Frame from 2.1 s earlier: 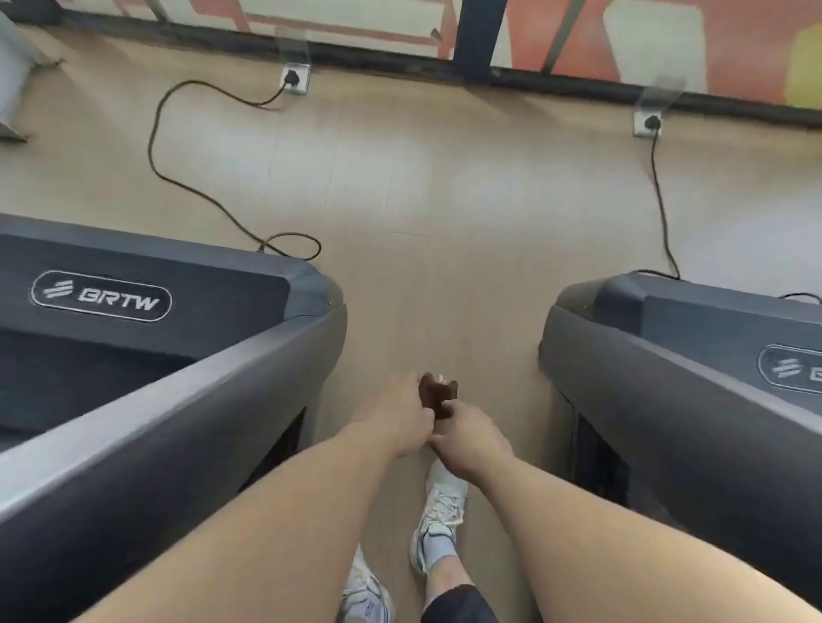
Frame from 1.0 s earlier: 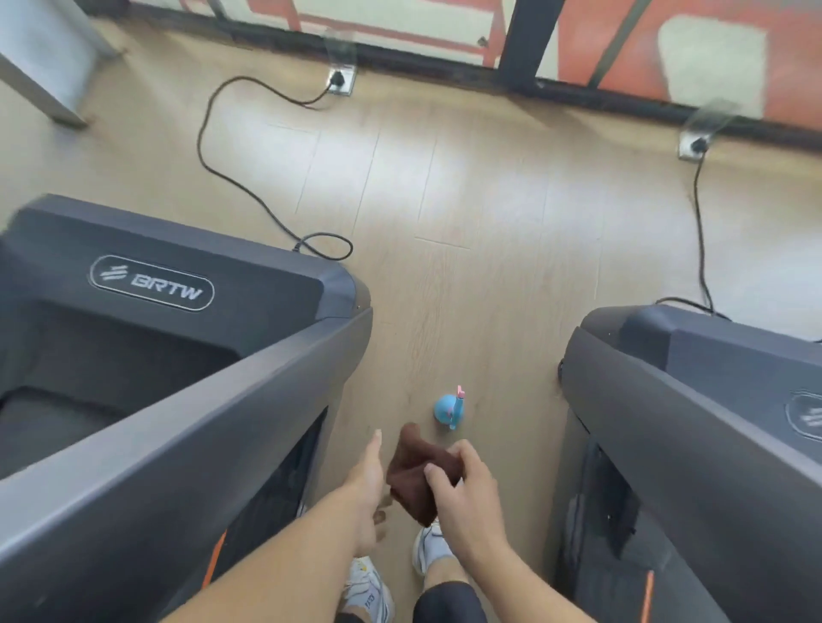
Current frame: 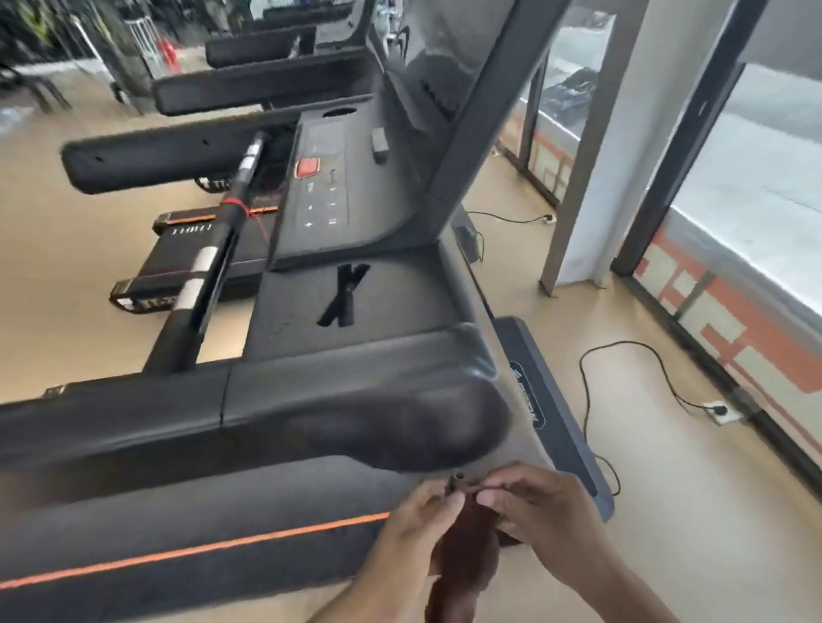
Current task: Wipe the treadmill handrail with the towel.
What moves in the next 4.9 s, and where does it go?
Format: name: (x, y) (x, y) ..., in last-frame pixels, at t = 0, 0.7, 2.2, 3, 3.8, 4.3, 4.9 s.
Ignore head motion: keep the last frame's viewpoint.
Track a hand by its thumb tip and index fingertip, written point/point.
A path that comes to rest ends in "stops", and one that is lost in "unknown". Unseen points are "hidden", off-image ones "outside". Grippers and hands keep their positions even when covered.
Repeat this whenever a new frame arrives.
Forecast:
brown towel: (466, 552) (194, 492) (10, 480) outside outside outside outside
left hand: (461, 499)/(468, 494) (87, 416)/(102, 376) outside outside outside outside outside
right hand: (475, 510)/(484, 508) (18, 500)/(192, 384) outside outside outside outside outside

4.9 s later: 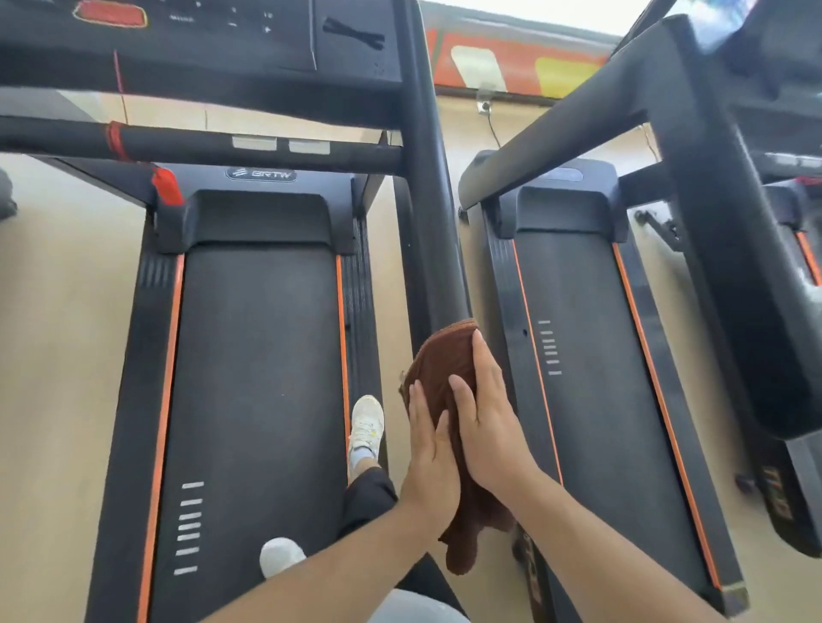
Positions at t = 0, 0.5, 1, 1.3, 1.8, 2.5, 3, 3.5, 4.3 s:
brown towel: (452, 430) (451, 393) (449, 314) (463, 174) (451, 426) (422, 287) (418, 174) (416, 180) (448, 411)
left hand: (442, 407)/(420, 376) (438, 358)/(415, 343) (399, 260)/(357, 263) (424, 271)/(382, 266) (412, 525)/(430, 511) (419, 309)/(418, 296) (412, 185)/(394, 187) (411, 211)/(405, 190) (452, 482)/(426, 432)
right hand: (460, 375)/(476, 329) (444, 318)/(484, 298) (553, 180)/(554, 177) (694, 189)/(725, 179) (548, 495)/(549, 464) (413, 279)/(463, 222) (411, 148)/(434, 109) (426, 161)/(424, 133) (448, 440)/(491, 396)

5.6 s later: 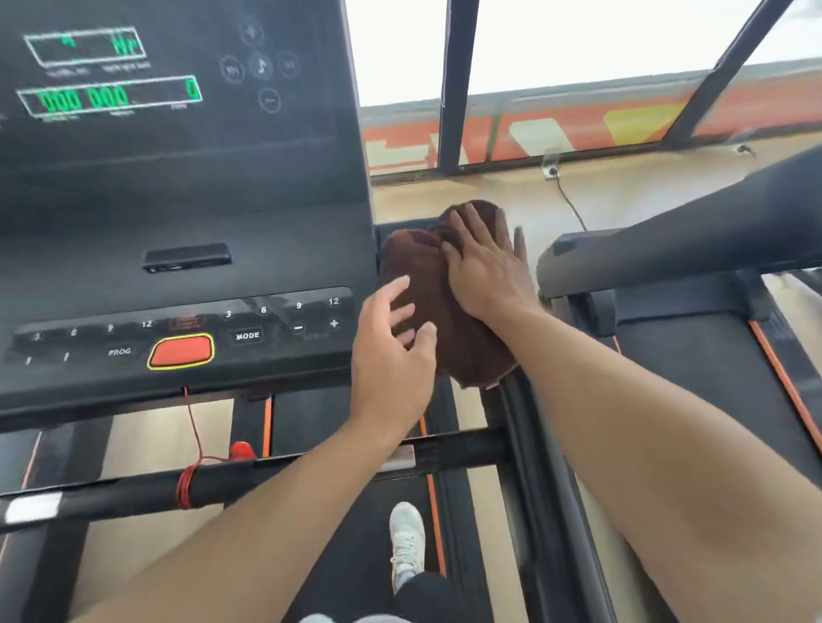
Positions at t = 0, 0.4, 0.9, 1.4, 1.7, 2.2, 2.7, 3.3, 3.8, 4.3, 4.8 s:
brown towel: (450, 293) (445, 331) (431, 293) (430, 267) (460, 279) (441, 297) (424, 256) (470, 298) (525, 464) (471, 468) (309, 477)
left hand: (424, 323)/(409, 277) (380, 346)/(390, 321) (374, 331)/(384, 310) (363, 343)/(372, 327) (377, 363)/(388, 350) (363, 327)/(371, 310) (360, 345)/(368, 332) (383, 375)/(389, 362) (521, 413)/(477, 384) (391, 437)/(386, 434) (234, 477)/(207, 465)
right hand: (452, 242)/(459, 212) (404, 337)/(410, 293) (396, 260)/(399, 221) (430, 205)/(445, 215) (469, 270)/(507, 239) (404, 309)/(400, 269) (400, 206)/(410, 226) (483, 292)/(513, 255) (545, 479)/(555, 429) (442, 491)/(457, 421) (278, 512)/(325, 448)

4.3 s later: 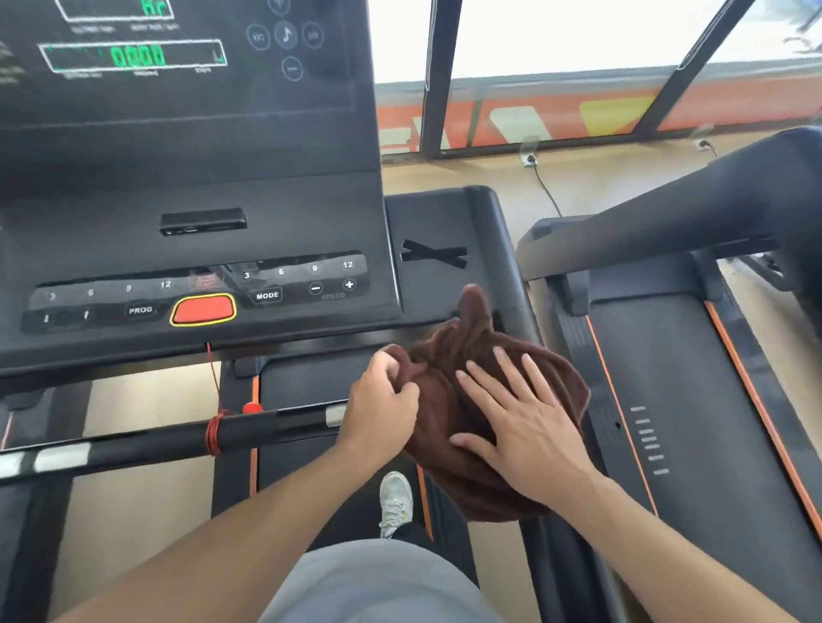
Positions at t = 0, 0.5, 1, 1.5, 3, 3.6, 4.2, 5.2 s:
brown towel: (478, 409) (332, 422) (266, 431) (441, 401) (429, 411) (160, 448) outside outside
left hand: (405, 385)/(402, 382) (262, 423)/(238, 411) (213, 437)/(192, 411) (437, 429)/(422, 381) (403, 411)/(409, 387) (70, 447)/(114, 457) outside outside
right hand: (454, 428)/(462, 372) (305, 453)/(340, 401) (289, 443)/(292, 409) (458, 412)/(458, 385) (449, 415)/(432, 384) (135, 453)/(131, 459) outside outside/(27, 565)

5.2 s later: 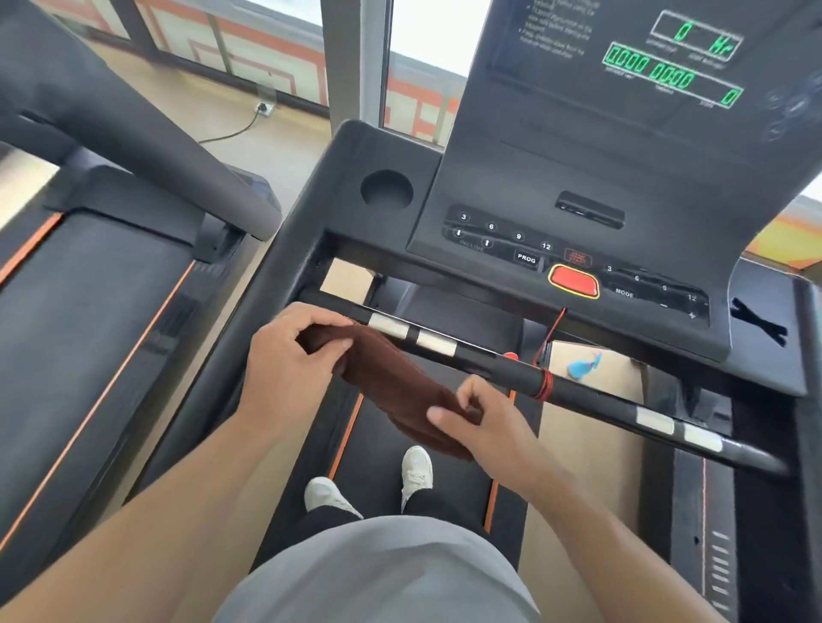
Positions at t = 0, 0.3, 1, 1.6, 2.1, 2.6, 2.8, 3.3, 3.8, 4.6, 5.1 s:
brown towel: (396, 383) (398, 399) (414, 367) (392, 359) (356, 341) (432, 358) (451, 359) (430, 356) (349, 320) (464, 370) (442, 350)
left hand: (343, 342)/(350, 324) (339, 349)/(342, 319) (346, 293)/(356, 261) (334, 370)/(328, 334) (324, 418)/(315, 392) (410, 385)/(407, 358) (433, 387)/(435, 329) (384, 337)/(397, 329) (325, 301)/(328, 296) (446, 356)/(451, 341) (410, 336)/(421, 327)
right hand: (430, 413)/(459, 415) (422, 412)/(464, 423) (474, 336)/(489, 307) (373, 349)/(397, 323) (304, 315)/(332, 328) (455, 383)/(440, 370) (477, 384)/(469, 359) (430, 364)/(440, 348) (338, 323)/(356, 312) (464, 373)/(473, 351) (444, 359)/(454, 343)

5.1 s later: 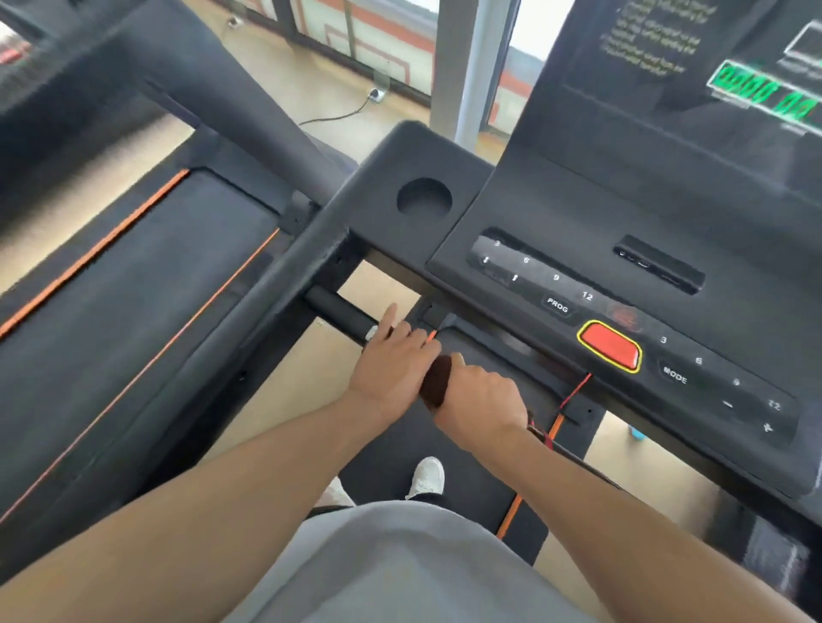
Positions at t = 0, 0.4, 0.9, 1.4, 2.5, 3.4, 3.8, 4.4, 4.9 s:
brown towel: (438, 380) (376, 338) (339, 325) (213, 486) (30, 570) (125, 488) (201, 388) (66, 541) (181, 404)
left hand: (407, 358)/(424, 350) (356, 318)/(367, 306) (330, 375)/(313, 314) (203, 462)/(220, 429) outside/(8, 567) (143, 520)/(50, 498) (183, 434)/(144, 407) (66, 588)/(24, 559) (170, 465)/(151, 416)
right hand: (438, 391)/(454, 377) (380, 345)/(384, 329) (361, 357)/(330, 348) (229, 416)/(234, 405) outside/(24, 551) (156, 504)/(87, 454) (205, 426)/(184, 362) (57, 601)/(26, 538) (184, 451)/(151, 397)

